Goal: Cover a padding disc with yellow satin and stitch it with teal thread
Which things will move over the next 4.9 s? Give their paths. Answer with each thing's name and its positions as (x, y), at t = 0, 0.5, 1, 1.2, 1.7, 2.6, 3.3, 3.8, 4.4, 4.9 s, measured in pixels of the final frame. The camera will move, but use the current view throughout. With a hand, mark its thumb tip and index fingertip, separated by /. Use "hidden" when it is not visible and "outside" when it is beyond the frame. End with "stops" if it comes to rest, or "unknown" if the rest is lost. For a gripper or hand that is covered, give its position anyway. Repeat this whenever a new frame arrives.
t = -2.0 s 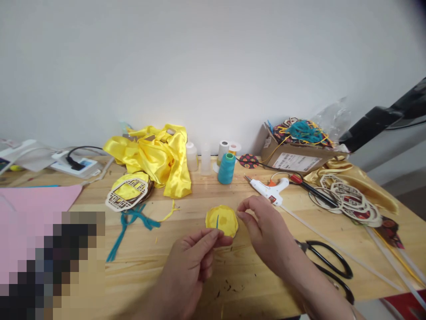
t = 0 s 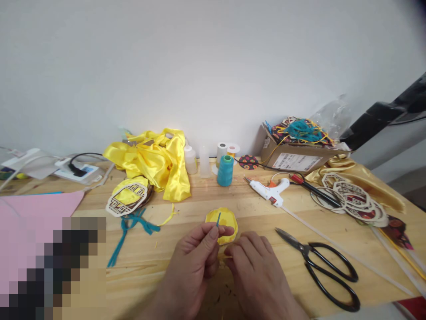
short teal cord: (218, 221) (230, 236) (247, 228) (244, 206) (234, 243) (223, 268) (225, 259) (218, 262) (210, 259) (209, 258)
black scissors: (314, 260) (314, 260) (314, 260) (314, 260) (314, 260) (314, 260) (310, 255) (307, 252) (279, 239) (233, 228)
left hand: (220, 225)/(230, 230) (231, 241)/(240, 241) (227, 235)/(240, 242) (200, 219)/(205, 197) (234, 243)/(242, 265) (227, 222)/(227, 225) (221, 213)/(223, 218) (216, 212)/(219, 216) (210, 210)/(214, 214) (212, 213)/(218, 211)
right hand: (234, 251)/(229, 260) (228, 239)/(224, 231) (272, 215)/(277, 224) (274, 201)/(279, 209) (241, 278)/(236, 304) outside (317, 260)/(305, 249) (327, 270)/(314, 253) (274, 260)/(265, 242) (226, 236)/(242, 238)

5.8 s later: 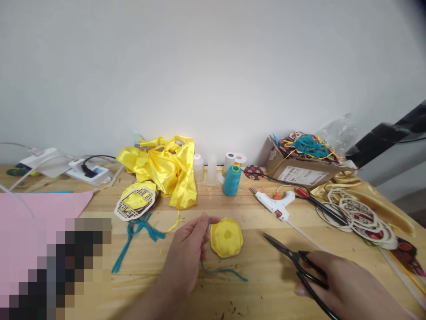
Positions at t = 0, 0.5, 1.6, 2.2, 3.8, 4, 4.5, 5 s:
short teal cord: (217, 271) (222, 274) (223, 280) (214, 280) (206, 273) (217, 287) (222, 292) (208, 308)
black scissors: (300, 264) (329, 271) stops
left hand: (212, 212)/(218, 220) (207, 215)/(232, 222) (226, 240)/(225, 258) (214, 229)/(214, 238) (205, 223)/(209, 225) (224, 228)/(227, 235) (230, 234)/(231, 242) (216, 245)/(211, 249)
right hand: (298, 280)/(308, 282) (261, 252)/(253, 242) (273, 290)/outside (239, 208)/(238, 212) (256, 261)/(255, 280) (246, 242)/(244, 259) (254, 219)/(251, 229) (276, 219)/(275, 227)

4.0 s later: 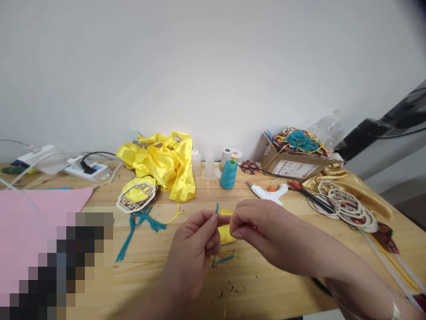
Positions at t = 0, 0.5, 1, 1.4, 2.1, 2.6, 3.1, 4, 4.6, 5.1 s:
short teal cord: (216, 263) (221, 268) (209, 279) (206, 278) (206, 274) (203, 275) (210, 281) (221, 287) (216, 252) (203, 213)
teal thread spool: (228, 174) (228, 174) (228, 174) (228, 174) (229, 174) (235, 181) (275, 271) (293, 211) (266, 210) (235, 184)
left hand: (222, 214)/(225, 220) (227, 220)/(228, 227) (214, 228)/(210, 233) (212, 226)/(209, 231) (208, 227)/(206, 234) (211, 224)/(206, 231) (209, 224)/(204, 233) (230, 234)/(226, 238) (204, 211)/(204, 219) (190, 175)/(190, 179)
right hand: (241, 226)/(240, 240) (249, 206)/(246, 215) (270, 208)/(269, 215) (269, 221)/(272, 233) (235, 178)/(243, 172) (241, 179)/(242, 176) (293, 279)/(278, 258) (310, 207)/(306, 204) (273, 216)/(268, 203) (238, 186)/(236, 185)

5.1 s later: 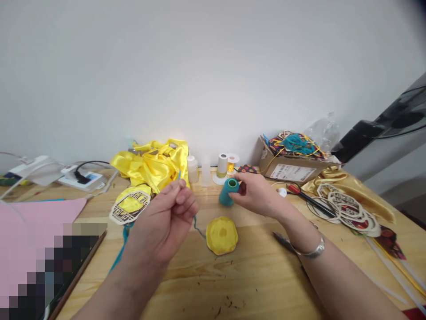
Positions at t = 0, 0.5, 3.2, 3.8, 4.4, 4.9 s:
short teal cord: (196, 224) (213, 186) (179, 314) (212, 291) (212, 285) (205, 280)
teal thread spool: (229, 192) (228, 181) stops
left hand: (183, 185)/(182, 189) (205, 151)/(205, 153) (193, 242)/(189, 256) (215, 234)/(214, 246) (210, 232)/(210, 242) (205, 226)/(205, 231)
right hand: (234, 193)/(232, 192) (218, 179)/(217, 162) (228, 175)/(228, 168) (226, 240)/(221, 236) (220, 255)/(211, 242) (242, 227)/(245, 239)

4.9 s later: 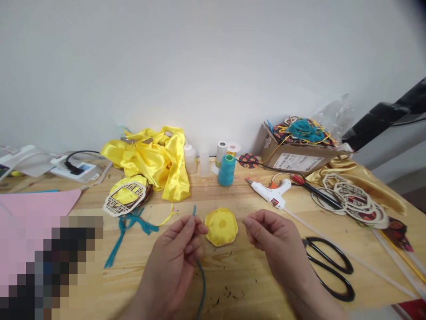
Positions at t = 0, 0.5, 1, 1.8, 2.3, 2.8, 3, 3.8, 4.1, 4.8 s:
short teal cord: (202, 276) (216, 228) (217, 226) (205, 291) (226, 231) (207, 291) (207, 289) (206, 290) (206, 292) (239, 237)
left hand: (202, 219)/(202, 224) (219, 231)/(228, 236) (219, 232)/(230, 236) (224, 233)/(231, 239) (227, 239)/(228, 260) (223, 232)/(224, 248) (221, 232)/(222, 250) (225, 237)/(225, 260) (227, 241)/(232, 254) (227, 240)/(233, 257)
right hand: (242, 220)/(245, 233) (225, 249)/(220, 254) (225, 250)/(220, 256) (232, 239)/(230, 232) (226, 241)/(223, 231) (234, 220)/(227, 230) (237, 222)/(229, 228) (226, 233)/(227, 239) (224, 238)/(224, 242) (258, 215)/(261, 225)

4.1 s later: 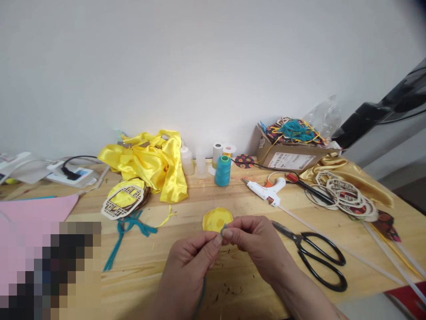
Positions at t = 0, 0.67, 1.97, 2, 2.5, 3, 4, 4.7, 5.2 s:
short teal cord: (204, 286) (234, 233) (216, 269) (217, 268) (213, 275) (217, 269) (199, 257) (203, 270) (219, 262)
left hand: (223, 238)/(228, 251) (223, 237)/(229, 253) (219, 226)/(220, 229) (219, 226)/(220, 228) (216, 226)/(216, 235) (215, 236)/(219, 254) (199, 203)/(205, 213) (193, 208)/(213, 225) (204, 219)/(224, 242)
right hand: (220, 235)/(220, 238) (251, 211)/(254, 220) outside unknown

